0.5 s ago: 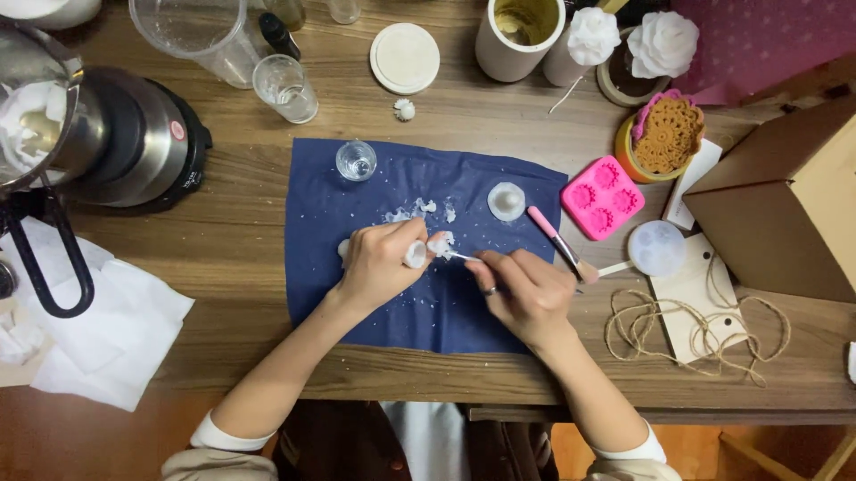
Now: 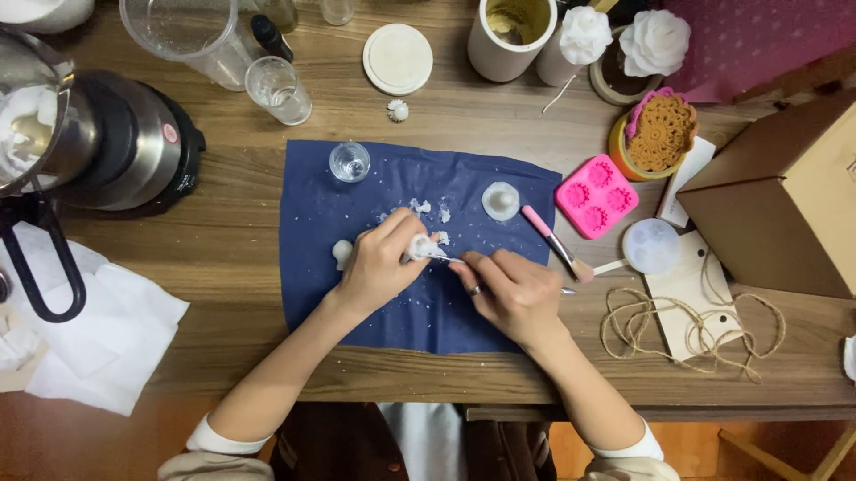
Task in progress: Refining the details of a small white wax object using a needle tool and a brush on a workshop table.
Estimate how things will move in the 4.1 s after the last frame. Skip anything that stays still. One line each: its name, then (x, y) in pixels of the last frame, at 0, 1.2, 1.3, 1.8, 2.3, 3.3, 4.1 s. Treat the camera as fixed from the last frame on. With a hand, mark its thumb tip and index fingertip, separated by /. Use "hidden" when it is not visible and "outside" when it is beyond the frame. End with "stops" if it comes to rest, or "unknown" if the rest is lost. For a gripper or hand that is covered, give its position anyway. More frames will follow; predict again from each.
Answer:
left hand: (434, 237)/(425, 244) (442, 245)/(418, 255) (444, 250)/(422, 257) (442, 253)/(422, 256) (437, 260)/(423, 250) (442, 245)/(432, 247) (430, 245)/(427, 241)

